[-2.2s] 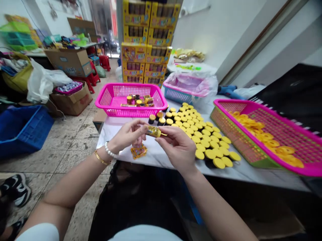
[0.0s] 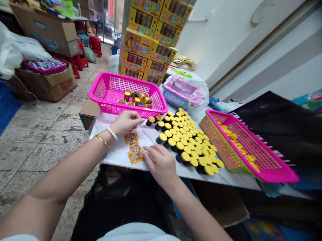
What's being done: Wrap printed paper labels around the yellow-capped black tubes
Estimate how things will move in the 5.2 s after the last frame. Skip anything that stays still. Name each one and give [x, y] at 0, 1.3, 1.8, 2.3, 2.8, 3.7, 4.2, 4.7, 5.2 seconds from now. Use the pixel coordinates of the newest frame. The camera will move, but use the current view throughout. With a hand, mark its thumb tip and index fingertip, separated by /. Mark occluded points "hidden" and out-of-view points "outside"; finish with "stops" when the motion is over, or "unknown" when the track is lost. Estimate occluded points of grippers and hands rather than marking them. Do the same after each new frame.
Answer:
yellow-capped black tube: [162, 139] [162, 139] [162, 139] [162, 139] [165, 142] [161, 158] [167, 154] [163, 158] [163, 163]
printed yellow label: [136, 157] [151, 171] [140, 170] [138, 170] [136, 160] [141, 152] [144, 149] [142, 151] [141, 153]
left hand: [146, 121]/[139, 125] [146, 169]/[143, 169] [142, 174]/[137, 173] [141, 173]/[136, 174] [138, 160]/[131, 164] [142, 151]/[137, 152] [144, 150]/[141, 151] [143, 149]/[140, 152] [140, 149]/[139, 152]
right hand: [145, 150]/[143, 147] [155, 168]/[150, 174] [146, 171]/[141, 175] [155, 160]/[146, 163] [163, 142]/[160, 141] [158, 153]/[162, 147] [168, 148]/[164, 145] [157, 155]/[164, 150] [155, 160]/[163, 155]

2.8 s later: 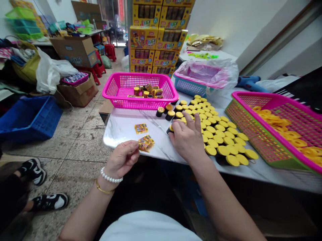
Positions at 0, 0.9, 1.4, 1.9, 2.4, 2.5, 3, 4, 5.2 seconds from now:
yellow-capped black tube: [171, 129] [159, 138] [166, 135] [160, 138] [160, 142] [161, 143] [161, 144] [153, 140] [152, 137]
printed yellow label: [142, 145] [148, 138] [150, 136] [149, 138] [148, 140] [148, 140] [153, 142] [150, 138] [149, 134]
left hand: [141, 143]/[137, 148] [144, 135]/[143, 138] [146, 134]/[146, 137] [147, 134]/[145, 138] [145, 135]/[145, 138] [146, 136]/[144, 138] [147, 141]/[144, 138] [159, 145]/[156, 136] [154, 134]/[149, 135]
right hand: [172, 131]/[169, 130] [159, 136]/[166, 132] [169, 131]/[168, 130] [159, 138]/[167, 134] [157, 143]/[165, 138] [157, 146]/[164, 140] [157, 148]/[164, 139] [156, 145]/[158, 141] [151, 141]/[155, 138]

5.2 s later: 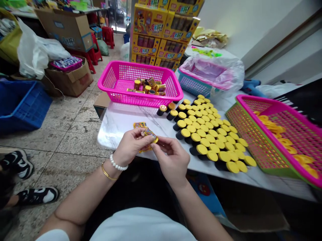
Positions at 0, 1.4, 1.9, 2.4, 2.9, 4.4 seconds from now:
yellow-capped black tube: [151, 137] [138, 135] hidden hidden hidden hidden
printed yellow label: [149, 135] [137, 134] hidden hidden hidden hidden
printed yellow label: hidden hidden [142, 144] [147, 132] [158, 144] [147, 139]
left hand: [157, 136]/[151, 136] [147, 130]/[149, 141] [142, 139]/[141, 140] [143, 136]/[144, 138] [149, 140]/[149, 141] [146, 141]/[139, 138]
right hand: [153, 143]/[157, 140] [143, 146]/[140, 134] [154, 117]/[154, 115] [158, 135]/[159, 129] [164, 137]/[161, 150] [149, 139]/[148, 145]

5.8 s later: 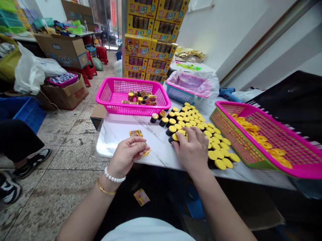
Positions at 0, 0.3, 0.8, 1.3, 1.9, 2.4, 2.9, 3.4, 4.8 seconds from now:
yellow-capped black tube: [174, 138] [173, 145] [176, 201] [164, 201] [173, 187] [165, 162] [154, 160] [150, 162] hidden
printed yellow label: hidden [142, 149] [142, 149] [145, 145] [156, 159] [149, 150] [148, 146] [147, 148] [131, 142]
left hand: [149, 141]/[144, 141] [148, 165]/[146, 168] [141, 174]/[144, 173] [146, 145]/[144, 147] [154, 162]/[155, 164] [149, 148]/[144, 150] [139, 142]/[139, 146] [141, 146]/[141, 148] [133, 143]/[131, 146]
right hand: [176, 139]/[176, 134] [174, 149]/[176, 143] [179, 199]/[172, 195] [163, 206]/[159, 195] [162, 175]/[156, 173] [157, 146]/[154, 150] [149, 145]/[149, 153] [145, 148]/[145, 156] unknown

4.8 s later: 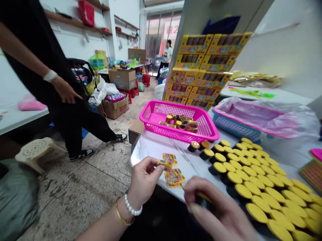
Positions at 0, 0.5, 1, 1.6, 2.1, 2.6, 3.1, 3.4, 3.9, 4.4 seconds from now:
yellow-capped black tube: hidden hidden [189, 219] [183, 164] [179, 167] [180, 167] [178, 157] [184, 154] [182, 157] [180, 159]
printed yellow label: [165, 165] [164, 168] [154, 163] [171, 160] [171, 163] [171, 161] [175, 155] [180, 152] [179, 157] [178, 158]
left hand: [168, 166]/[164, 168] [164, 166]/[162, 166] [155, 163]/[152, 162] [174, 157]/[168, 158] [172, 158]/[167, 163] [170, 158]/[169, 161] [188, 166]/[183, 156] [190, 152]/[188, 150] [188, 156]/[182, 155] [184, 149]/[178, 160]

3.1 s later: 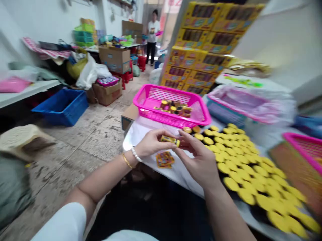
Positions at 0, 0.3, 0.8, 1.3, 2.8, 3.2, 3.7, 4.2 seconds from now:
left hand: [181, 149]/[176, 140] [184, 136]/[181, 135] [181, 139]/[176, 139] [178, 133]/[171, 144] [170, 134]/[166, 135] [167, 126]/[162, 130] [168, 125]/[167, 132] [173, 132]/[168, 136]
right hand: [176, 148]/[179, 133] [181, 143]/[182, 137] [179, 144]/[180, 139] [176, 145]/[176, 138] [168, 138]/[168, 142] [177, 131]/[179, 138] [178, 132]/[177, 141] [176, 135]/[175, 143]

